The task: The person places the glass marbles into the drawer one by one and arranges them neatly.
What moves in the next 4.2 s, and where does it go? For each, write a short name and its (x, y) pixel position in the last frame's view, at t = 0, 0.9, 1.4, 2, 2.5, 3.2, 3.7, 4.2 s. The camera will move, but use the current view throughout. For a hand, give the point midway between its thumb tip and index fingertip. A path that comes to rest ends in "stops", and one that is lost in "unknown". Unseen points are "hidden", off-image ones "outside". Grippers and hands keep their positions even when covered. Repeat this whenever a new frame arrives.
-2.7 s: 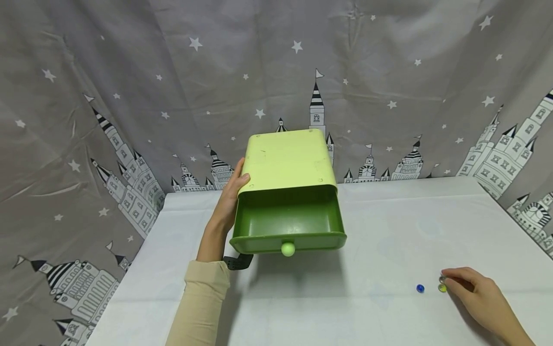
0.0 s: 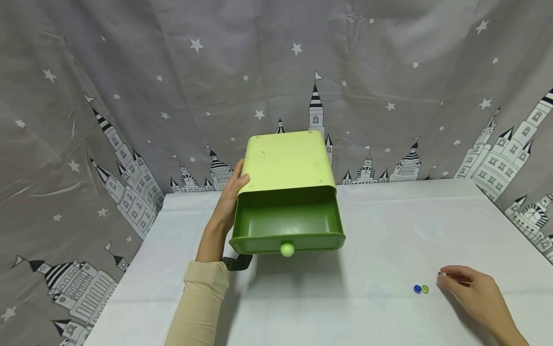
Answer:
dark clear glass marble: (442, 274) (429, 258) (401, 245) (343, 219) (305, 205) hidden hidden hidden
right hand: (429, 271) (415, 257) (387, 246) (330, 222) (295, 211) (290, 209) (289, 212) (314, 211)

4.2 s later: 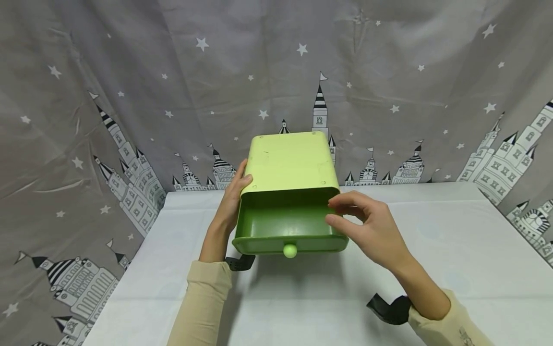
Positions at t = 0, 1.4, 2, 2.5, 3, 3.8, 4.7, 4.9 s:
right hand: (318, 212) (425, 249) (421, 265) (421, 277) (413, 289) stops

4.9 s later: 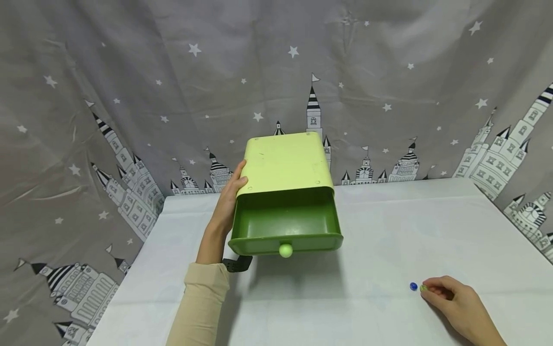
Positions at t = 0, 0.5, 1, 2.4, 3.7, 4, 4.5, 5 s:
yellow-green glass marble: (423, 288) (423, 288) (423, 287) (435, 253) (302, 206) hidden hidden hidden
right hand: (411, 287) (410, 287) (410, 286) (421, 252) (291, 211) (290, 209) (291, 209) (297, 210)

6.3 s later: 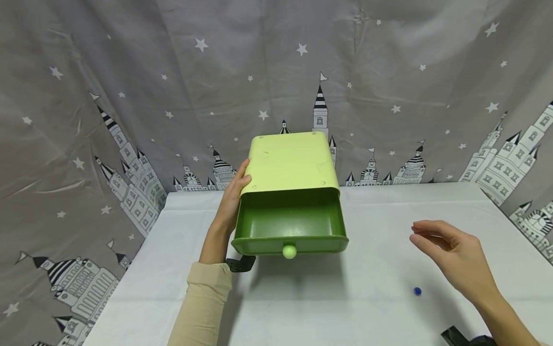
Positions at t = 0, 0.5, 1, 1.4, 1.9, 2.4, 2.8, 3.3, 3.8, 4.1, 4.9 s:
blue glass marble: (417, 291) (417, 291) (417, 291) (417, 291) (417, 291) (417, 290) (417, 289) (417, 289) (418, 290) (421, 284) (435, 258)
right hand: (399, 231) (417, 245) (416, 260) (409, 271) (407, 281) (404, 289) (403, 287) (404, 288) (403, 288) (406, 283) (422, 259)

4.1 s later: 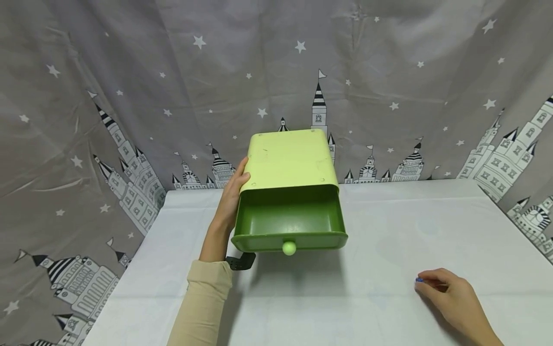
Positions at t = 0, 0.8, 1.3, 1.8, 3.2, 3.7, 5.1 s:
blue glass marble: (419, 280) (433, 254) (412, 249) (371, 224) (306, 202) hidden hidden
green plastic drawer with knob: (289, 223) (289, 223) (289, 223) (289, 223) (289, 223) (289, 223) (290, 206)
right hand: (404, 279) (420, 255) (399, 248) (360, 225) (294, 204) (298, 205) (304, 185)

